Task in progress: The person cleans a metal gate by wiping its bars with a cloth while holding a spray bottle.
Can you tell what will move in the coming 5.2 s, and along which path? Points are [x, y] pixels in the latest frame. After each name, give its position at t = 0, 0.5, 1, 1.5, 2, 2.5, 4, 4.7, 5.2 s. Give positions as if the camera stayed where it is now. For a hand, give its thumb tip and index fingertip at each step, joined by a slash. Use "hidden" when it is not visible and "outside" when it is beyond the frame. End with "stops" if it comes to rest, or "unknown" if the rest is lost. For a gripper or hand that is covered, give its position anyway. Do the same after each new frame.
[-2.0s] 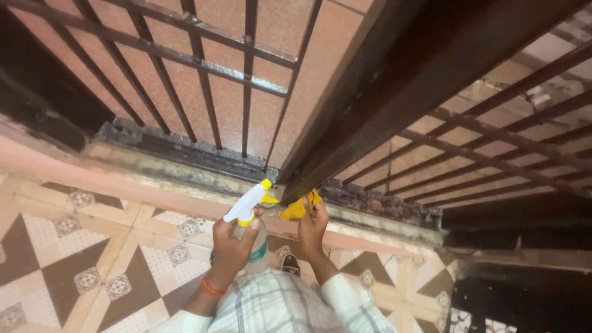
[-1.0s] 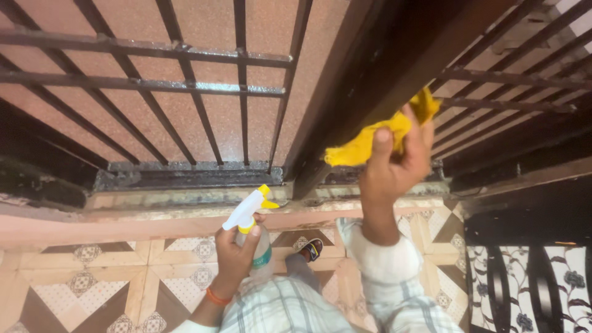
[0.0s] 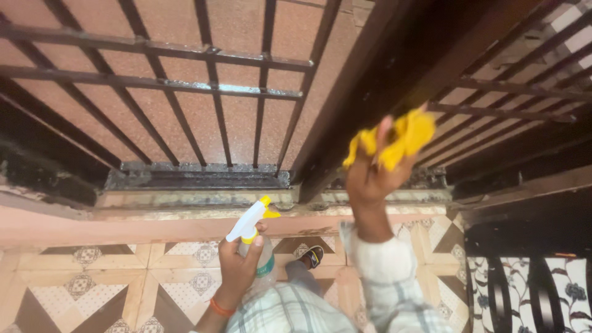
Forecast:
clear spray bottle with white and yellow trigger: [253, 237] [255, 236] [251, 237] [250, 237] [242, 239] [245, 240] [232, 248] [234, 245] [235, 229]
yellow cloth: [396, 139] [387, 133] [295, 202] [318, 145] [298, 182] [299, 168] hidden [340, 69] [296, 139]
left hand: [260, 237]/[261, 225] [263, 239]/[263, 225] [259, 237]/[260, 226] [258, 238]/[259, 226] [250, 239]/[250, 228] [254, 240]/[253, 227] [240, 247]/[240, 235] [242, 246]/[238, 227] [245, 229]/[242, 212]
right hand: [365, 135]/[385, 115] [392, 121]/[396, 110] [304, 211]/[304, 200] [324, 145]/[335, 154] [310, 195]/[314, 185] [306, 185]/[310, 182] [285, 187]/[289, 181] [342, 83]/[345, 60] [296, 154]/[296, 138]

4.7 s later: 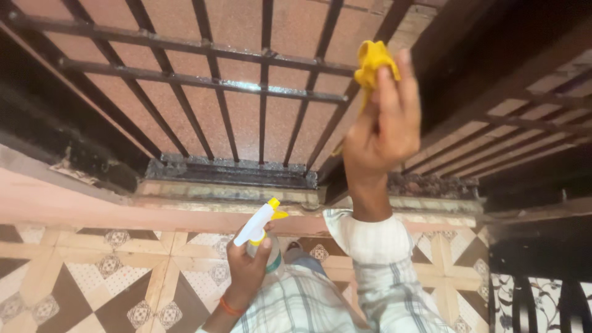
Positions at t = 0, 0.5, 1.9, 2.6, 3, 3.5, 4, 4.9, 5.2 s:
clear spray bottle with white and yellow trigger: [260, 237] [262, 222] [249, 204] [250, 200] [256, 199] [253, 201] [255, 203] [254, 208] [255, 210]
yellow cloth: [374, 65] [324, 136] [337, 136] [358, 153] [323, 160] [342, 131] [315, 163] [319, 160] [314, 166]
left hand: [268, 239]/[264, 220] [271, 223]/[268, 206] [257, 207]/[261, 190] [259, 202]/[262, 189] [264, 201]/[267, 189] [263, 204]/[265, 190] [262, 205]/[265, 193] [263, 209]/[265, 196] [263, 212]/[265, 196]
right hand: [375, 79]/[379, 56] [324, 151]/[324, 135] [328, 142]/[330, 121] [339, 157]/[356, 140] [319, 163]/[331, 152] [336, 133]/[361, 113] [312, 167]/[326, 161] [316, 162]/[328, 156] [311, 166]/[317, 164]

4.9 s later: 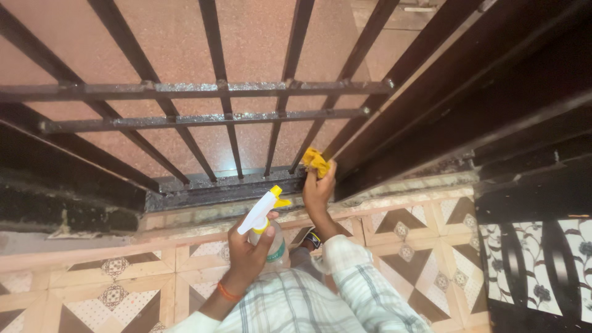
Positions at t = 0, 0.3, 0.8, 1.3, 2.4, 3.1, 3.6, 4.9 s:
clear spray bottle with white and yellow trigger: [263, 227] [264, 228] [263, 231] [262, 229] [264, 232] [254, 234] [254, 234] [257, 169]
yellow cloth: [315, 162] [311, 168] [327, 146] [313, 163] [320, 179] [377, 111] [377, 111] [381, 129]
left hand: [272, 227]/[271, 212] [273, 229]/[272, 212] [272, 231]/[271, 214] [271, 232]/[269, 211] [272, 232]/[270, 214] [262, 234]/[261, 217] [263, 235]/[262, 218] [276, 186]/[261, 163]
right hand: [313, 164]/[324, 157] [308, 169]/[314, 165] [326, 145]/[332, 136] [312, 166]/[316, 155] [318, 185]/[327, 169] [357, 114]/[415, 88] [356, 101]/[398, 77] [358, 116]/[388, 105]

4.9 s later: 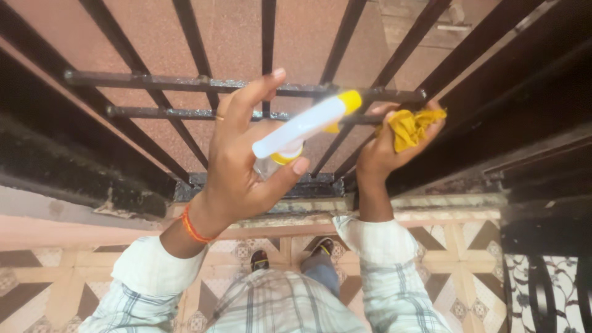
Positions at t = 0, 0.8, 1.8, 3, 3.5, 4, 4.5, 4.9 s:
clear spray bottle with white and yellow trigger: [291, 143] [256, 142] [240, 146] [231, 147] stops
yellow cloth: [412, 126] [393, 146] [371, 177] [339, 97] [377, 23] outside [421, 74] outside
left hand: [307, 160]/[295, 139] [277, 143]/[266, 112] [264, 145]/[253, 107] [251, 142]/[240, 118] [251, 146]/[241, 120] [250, 142]/[245, 111] [256, 144]/[248, 118] [255, 141]/[248, 115]
right hand: [389, 112]/[421, 102] [381, 133]/[423, 112] [374, 181]/[380, 164] [346, 105]/[330, 89] [385, 32]/[362, 20] [529, 43]/outside [419, 71]/[411, 70] [514, 11]/outside

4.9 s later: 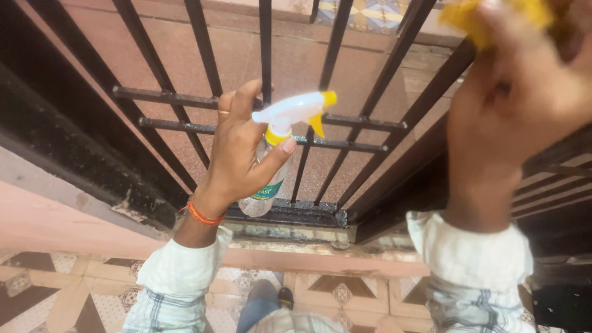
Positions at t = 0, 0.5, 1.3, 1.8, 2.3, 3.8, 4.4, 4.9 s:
clear spray bottle with white and yellow trigger: [275, 147] [272, 151] [269, 159] [275, 164] [224, 145] [214, 165] [191, 172] [199, 173]
yellow cloth: [490, 19] [412, 116] [350, 59] [327, 115] [317, 108] [298, 130] [233, 144] [237, 69]
left hand: [292, 144]/[288, 124] [291, 146]/[287, 123] [290, 157]/[290, 126] [290, 176]/[279, 155] [230, 144]/[233, 101] [232, 149]/[238, 105] [195, 161]/[223, 97] [210, 156]/[234, 103]
right hand: [492, 50]/[479, 13] [415, 125]/[407, 124] [348, 62]/[350, 46] [344, 116]/[329, 97] [317, 106]/[320, 91] [322, 118]/[306, 110] [261, 113]/[254, 106] [264, 68]/[249, 57]

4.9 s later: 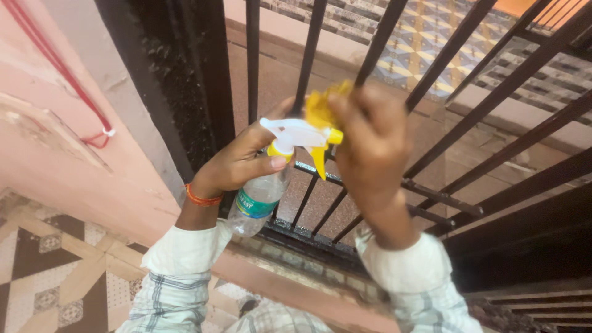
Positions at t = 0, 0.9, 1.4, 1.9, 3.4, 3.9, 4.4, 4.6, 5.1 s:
clear spray bottle with white and yellow trigger: [271, 174] [233, 191] [225, 181] [248, 168] [266, 171] [269, 167] stops
yellow cloth: [324, 106] [278, 128] [248, 118] hidden [265, 215] [280, 206] [281, 208] [285, 198] [272, 221]
left hand: [285, 163]/[309, 129] [232, 185]/[251, 131] [212, 171]/[230, 134] [249, 162]/[263, 108] [267, 160]/[289, 114] [270, 159]/[290, 112] [272, 156]/[291, 113] [279, 160]/[293, 121] [280, 158]/[298, 128]
right hand: [342, 110]/[336, 100] [289, 131]/[279, 116] [271, 124]/[263, 103] [256, 171]/[247, 151] [259, 235]/[254, 228] [280, 217]/[276, 206] [288, 210]/[280, 199] [293, 206]/[284, 192] [280, 220]/[276, 212]

